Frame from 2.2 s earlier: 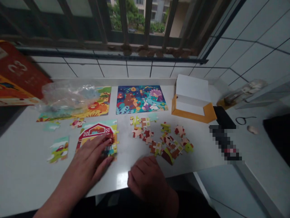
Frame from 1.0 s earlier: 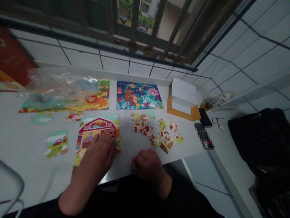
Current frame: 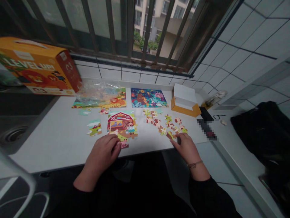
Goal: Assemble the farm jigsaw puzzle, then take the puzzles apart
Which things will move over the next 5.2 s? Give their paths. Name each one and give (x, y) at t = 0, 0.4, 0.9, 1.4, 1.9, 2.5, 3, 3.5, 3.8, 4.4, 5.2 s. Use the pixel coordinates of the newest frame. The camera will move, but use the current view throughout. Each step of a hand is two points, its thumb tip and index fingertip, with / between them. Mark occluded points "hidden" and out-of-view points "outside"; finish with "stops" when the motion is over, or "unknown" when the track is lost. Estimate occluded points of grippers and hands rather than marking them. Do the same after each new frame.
green and brown edge puzzle piece: (171, 136) (160, 139) (133, 145) (133, 143) (132, 142) (132, 142) (136, 143) (136, 143) (136, 143) hidden hidden
fence puzzle piece with grass: (163, 131) (163, 131) (163, 131) (163, 131) (163, 131) (163, 131) (163, 131) (163, 135) (151, 138) (141, 140) (143, 139)
left hand: (120, 144)/(120, 145) (122, 148)/(124, 143) (125, 151)/(129, 144) (125, 150)/(130, 144) (125, 150)/(129, 143) (124, 149)/(129, 143) (132, 148)/(136, 138) (132, 148)/(135, 139) (132, 148)/(135, 139) (132, 148)/(135, 138) (135, 150)/(141, 141)
right hand: (172, 140)/(175, 137) (162, 144)/(163, 137) (136, 149)/(135, 140) (137, 147)/(136, 139) (137, 147)/(135, 143) (137, 146)/(134, 143) (150, 137)/(147, 134) (161, 137)/(161, 130) (153, 135)/(152, 135) (143, 139)/(144, 137) (146, 136)/(147, 135)

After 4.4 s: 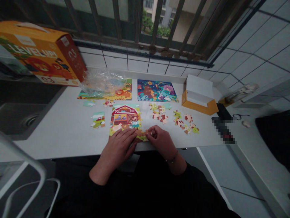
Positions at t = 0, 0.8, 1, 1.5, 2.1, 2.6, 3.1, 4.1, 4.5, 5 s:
white picket fence puzzle piece: (187, 130) (187, 130) (186, 130) (184, 131) (182, 132) (172, 133) (168, 131) (155, 135) stops
left hand: (135, 143)/(138, 134) (138, 146)/(145, 137) stops
right hand: (147, 135)/(149, 133) (150, 132)/(151, 131) (173, 127)/(173, 125) (174, 126)/(176, 121) (177, 132)/(181, 130) (177, 139)/(173, 133) (168, 135)/(167, 129) (159, 140)/(150, 138) stops

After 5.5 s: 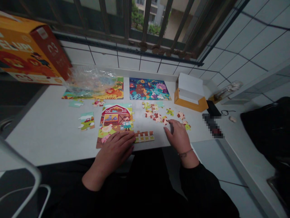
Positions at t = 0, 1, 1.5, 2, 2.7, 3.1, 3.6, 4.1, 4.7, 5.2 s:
fence corner puzzle piece: (155, 108) (155, 108) (155, 108) (157, 108) (158, 135) (157, 137) (157, 137) (159, 138) stops
brown, cream and green cow puzzle piece: (165, 122) (165, 128) (166, 125) (166, 121) (166, 121) (166, 121) (166, 121) (165, 123) (167, 123) (168, 123)
left hand: (131, 147)/(137, 139) (131, 146)/(137, 139) (131, 147)/(136, 139) (131, 146)/(137, 139) (131, 146)/(136, 140) (131, 146)/(135, 142) (131, 148)/(134, 144) (131, 148)/(133, 144) (131, 148)/(134, 144) (133, 150)/(134, 148)
right hand: (166, 127)/(168, 121) (169, 131)/(169, 129) (160, 111)/(158, 107) (159, 108)/(159, 106) (159, 133)/(160, 134) (156, 137)/(159, 131) (158, 135)/(158, 135) (170, 124)/(166, 115) (169, 126)/(166, 119) (182, 117)/(182, 115)

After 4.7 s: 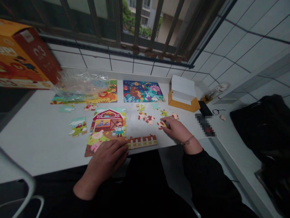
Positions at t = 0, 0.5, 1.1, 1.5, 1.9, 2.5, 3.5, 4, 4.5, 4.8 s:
pink cow rump puzzle piece: (175, 116) (175, 116) (176, 114) (148, 128) (139, 130) (139, 131) stops
lime green puzzle piece: (164, 113) (164, 113) (164, 113) (164, 113) (164, 113) (164, 113) (164, 113) (163, 112) (164, 114) (153, 123)
right hand: (164, 127)/(160, 121) (176, 119)/(176, 116) (174, 116)/(176, 114) (150, 127)/(149, 122) (141, 128)/(142, 126) (142, 133)/(140, 127) (172, 121)/(171, 121) (164, 116)/(163, 109) (164, 112)/(166, 114) (155, 123)/(155, 119)

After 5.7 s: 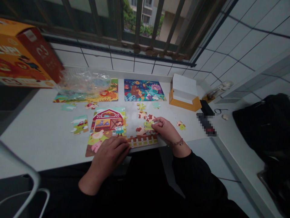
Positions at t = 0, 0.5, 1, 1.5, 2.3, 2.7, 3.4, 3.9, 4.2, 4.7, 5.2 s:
lime green puzzle piece: (149, 125) (172, 113) stops
brown spotted cow body puzzle piece: (142, 116) (142, 116) (142, 116) (142, 115) (150, 128) (150, 129) (148, 129) (147, 131) stops
left hand: (128, 148)/(128, 148) (127, 148)/(128, 148) (127, 148)/(128, 148) (127, 148)/(128, 148) (128, 148)/(128, 148) (128, 148)/(128, 148) (128, 148)/(129, 148) (127, 151)/(128, 150) (126, 151)/(128, 149) (129, 151)/(130, 146) (130, 151)/(134, 144)
right hand: (151, 127)/(153, 123) (175, 114)/(177, 112) (150, 120)/(152, 116) (142, 118)/(142, 111) (152, 128)/(153, 126) (151, 126)/(152, 126) (149, 131)/(151, 129) (146, 134)/(148, 132) (148, 135)/(147, 134) (179, 127)/(181, 122) (181, 128)/(180, 123)

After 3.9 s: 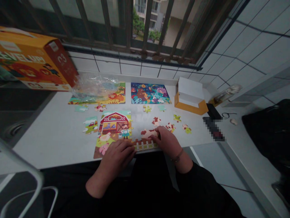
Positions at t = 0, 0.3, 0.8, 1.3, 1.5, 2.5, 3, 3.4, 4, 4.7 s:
brown, cream and green cow puzzle piece: (170, 127) (170, 127) (170, 127) (170, 127) (170, 127) (170, 127) (148, 126) (151, 127) stops
pink puzzle piece with brown spots: (156, 122) (156, 122) (156, 122) (156, 122) (156, 122) (156, 122) (156, 122) (156, 122) (156, 122) (162, 117)
left hand: (133, 151)/(134, 151) (132, 151)/(134, 150) (135, 152)/(136, 147) (136, 152)/(140, 145) (136, 152)/(139, 145) (134, 153)/(137, 145) stops
right hand: (151, 136)/(153, 134) (154, 137)/(152, 136) (184, 130)/(186, 125) (186, 131)/(185, 126) (185, 132)/(184, 126) (170, 130)/(171, 126) (148, 131)/(151, 121) (153, 130)/(150, 127) (150, 135)/(147, 132) (162, 121)/(164, 114)

